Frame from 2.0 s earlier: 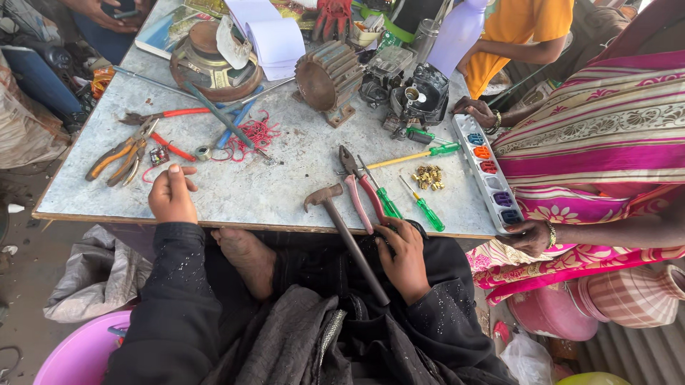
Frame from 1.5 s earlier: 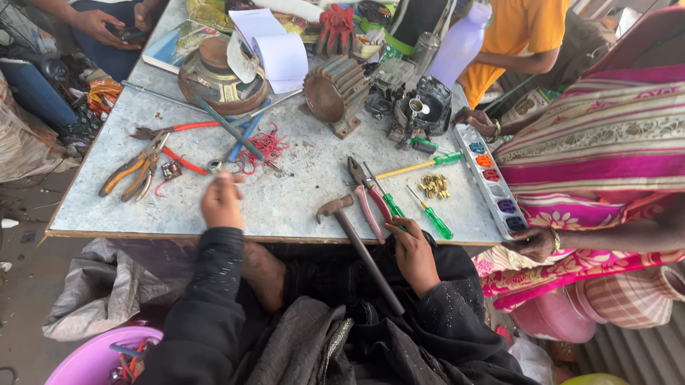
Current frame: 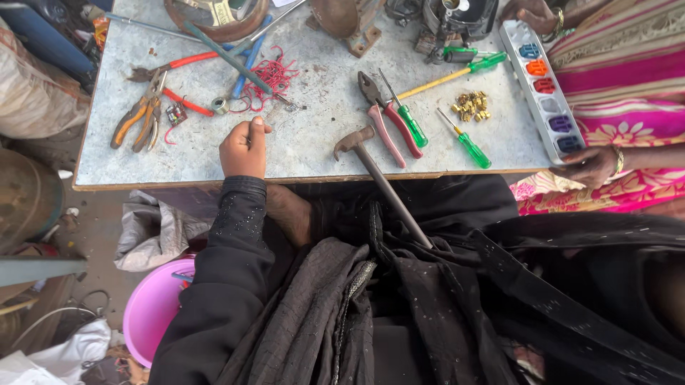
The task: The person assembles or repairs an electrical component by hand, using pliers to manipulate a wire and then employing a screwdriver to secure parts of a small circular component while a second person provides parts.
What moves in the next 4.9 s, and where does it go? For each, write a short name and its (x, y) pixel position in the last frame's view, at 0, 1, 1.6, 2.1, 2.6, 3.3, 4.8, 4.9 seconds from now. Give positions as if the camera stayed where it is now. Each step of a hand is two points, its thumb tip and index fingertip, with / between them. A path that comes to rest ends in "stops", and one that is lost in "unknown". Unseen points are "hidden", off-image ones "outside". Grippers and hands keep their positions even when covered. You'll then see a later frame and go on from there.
small round metal component with wires: (219, 105) (219, 105) (219, 105) (219, 105) (289, 110) (242, 71) (368, 218) (371, 221)
rusty claw hammer: (379, 180) (379, 180) (379, 180) (380, 176) (372, 170) (375, 164) (384, 163) (384, 163)
left hand: (258, 121)/(265, 133) (276, 125)/(282, 135) (273, 126)/(276, 138) (249, 120)/(227, 100) (287, 132)/(276, 119) (253, 78)/(235, 71) (370, 244)/(383, 211) (378, 250)/(387, 215)
right hand: (416, 208)/(412, 187) (394, 270)/(396, 237) (424, 256)/(432, 212) (404, 232)/(399, 194) (398, 220)/(396, 187) (400, 210)/(397, 180) (416, 262)/(410, 248) (420, 252)/(413, 242)

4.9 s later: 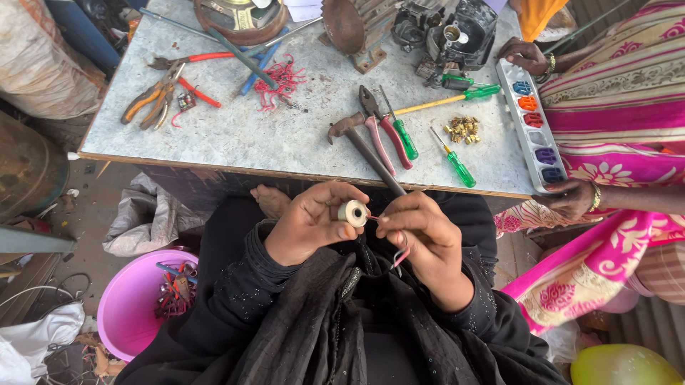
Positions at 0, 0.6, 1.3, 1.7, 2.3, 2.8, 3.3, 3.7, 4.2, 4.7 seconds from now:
small round metal component with wires: (354, 213) (317, 141) (323, 159) (303, 141) (285, 176) (286, 207) (299, 214) (284, 216) (227, 194) (249, 186)
green-handled screwdriver: (401, 130) (401, 130) (402, 128) (363, 172) (329, 248) (331, 312) (351, 370) outside (408, 147) (400, 154)
left hand: (350, 230)/(363, 198) (322, 152)/(315, 134) (325, 167)/(322, 151) (313, 154)/(314, 130) (259, 157)/(286, 157) (260, 186)/(285, 202) (258, 215)/(292, 210) (243, 225)/(281, 217) (207, 207)/(220, 173) (204, 183)/(244, 180)
right hand: (390, 234)/(384, 224) (403, 172)/(399, 161) (404, 143)/(419, 138) (389, 191)/(386, 160) (356, 261)/(345, 221) (344, 293)/(336, 254) (363, 306)/(360, 267) (367, 305)/(364, 263) (406, 146)/(408, 122) (454, 153)/(460, 146)

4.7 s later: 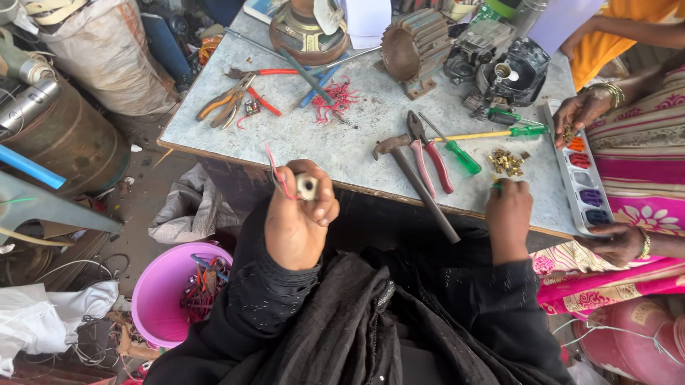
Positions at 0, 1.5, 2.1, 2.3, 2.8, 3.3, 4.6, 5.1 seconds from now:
small round metal component with wires: (306, 187) (331, 215) (340, 212) (340, 214) (360, 210) (351, 206) (402, 226) (358, 211)
small green screwdriver with yellow collar: (497, 188) (366, 273) (362, 252) (363, 258) (405, 256) (384, 262) (458, 244) (397, 290)
left hand: (278, 174)/(310, 177) (314, 184)/(331, 164) (314, 187)/(329, 162) (313, 186)/(331, 160) (334, 186)/(353, 166) (336, 185)/(344, 165) (407, 234)/(415, 205) (341, 205)/(365, 189)
right hand: (495, 188)/(501, 182) (369, 293)/(357, 248) (369, 284)/(363, 245) (368, 286)/(363, 248) (399, 266)/(404, 224) (379, 271)/(374, 231) (436, 251)/(430, 245) (370, 303)/(371, 272)

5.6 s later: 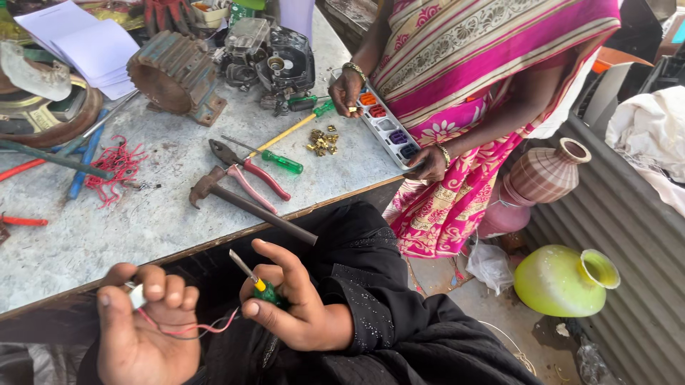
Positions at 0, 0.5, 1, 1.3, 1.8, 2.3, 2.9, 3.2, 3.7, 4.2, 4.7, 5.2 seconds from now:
small round metal component with wires: (135, 295) (155, 295) (147, 292) (153, 287) (174, 282) (240, 297) (259, 341) (248, 325) (262, 313) (194, 293) (177, 298) (175, 281)
small green screwdriver with yellow collar: (263, 289) (226, 317) (223, 318) (222, 312) (264, 282) (285, 262) (284, 283) (278, 266) (277, 264) (266, 284) (244, 318) (248, 301)
left hand: (105, 294)/(131, 279) (121, 288)/(153, 269) (116, 289)/(151, 267) (124, 286)/(155, 270) (144, 283)/(172, 267) (252, 307)/(248, 275) (275, 352)/(257, 327) (268, 344)/(253, 319) (243, 306)/(277, 296) (190, 308)/(185, 281) (168, 313)/(173, 275) (190, 294)/(169, 261)
right hand: (249, 311)/(255, 249) (224, 339)/(200, 303) (220, 332)/(192, 301) (226, 324)/(197, 296) (247, 302)/(242, 278) (268, 270)/(262, 267) (272, 292)/(281, 301) (268, 273)/(269, 284) (270, 271)/(264, 281) (261, 298)/(249, 270) (244, 337)/(216, 303) (248, 316)/(219, 286)

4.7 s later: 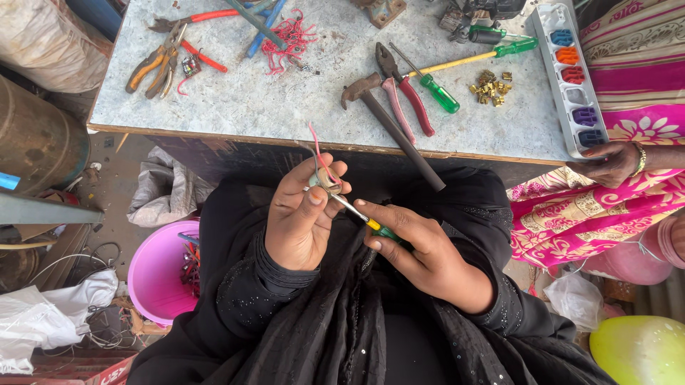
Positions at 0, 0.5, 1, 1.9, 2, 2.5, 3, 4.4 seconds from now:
small round metal component with wires: (325, 181) (327, 164) (341, 134) (340, 127) (340, 126) (310, 103) (315, 114) (318, 112)
small green screwdriver with yellow collar: (379, 228) (385, 214) (379, 180) (371, 139) (370, 139) (360, 145) stops
left hand: (316, 191)/(326, 159) (334, 182)/(329, 143) (347, 148)/(345, 118) (349, 140)/(344, 121) (348, 138)/(343, 119) (316, 110)/(313, 96) (318, 126)/(315, 103) (326, 121)/(326, 103)
right hand: (370, 245)/(361, 202) (378, 227)/(366, 187) (385, 182)/(373, 149) (380, 152)/(368, 138) (379, 155)/(368, 140) (371, 166)/(362, 145) stops

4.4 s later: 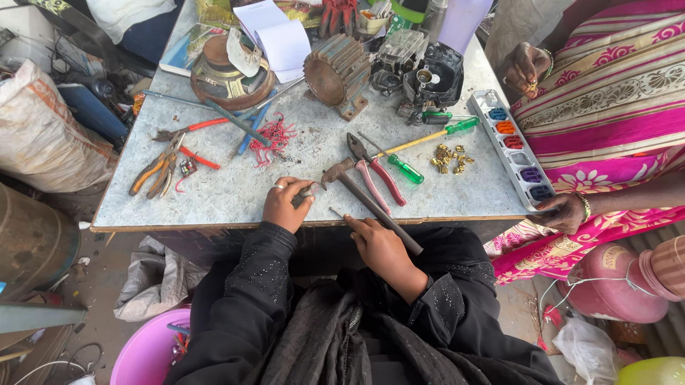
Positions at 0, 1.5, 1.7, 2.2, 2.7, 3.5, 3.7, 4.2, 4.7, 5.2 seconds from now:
small round metal component with wires: (305, 192) (314, 195) (314, 195) (315, 194) (316, 195) (316, 194) (315, 197) (313, 198) (287, 184) (280, 182)
small green screwdriver with yellow collar: (344, 217) (418, 209) stops
rusty claw hammer: (366, 202) (353, 192) (352, 189) (350, 187) (335, 202) (337, 189) (332, 197) (338, 199) (355, 194) (361, 201)
left hand: (312, 199)/(311, 184) (319, 202)/(314, 192) (318, 202)/(311, 192) (317, 204)/(307, 178) (320, 206)/(309, 177) (319, 204)/(307, 168) (318, 204)/(305, 166) (317, 206)/(304, 169) (293, 190)/(287, 170) (289, 188)/(283, 175)
right hand: (354, 237)/(345, 217) (365, 211)/(363, 190) (355, 206)/(354, 181) (357, 203)/(357, 175) (341, 219)/(333, 189) (338, 209)/(329, 181) (338, 212)/(327, 186) (340, 213)/(331, 185) (355, 203)/(338, 176) (394, 201)/(389, 181)

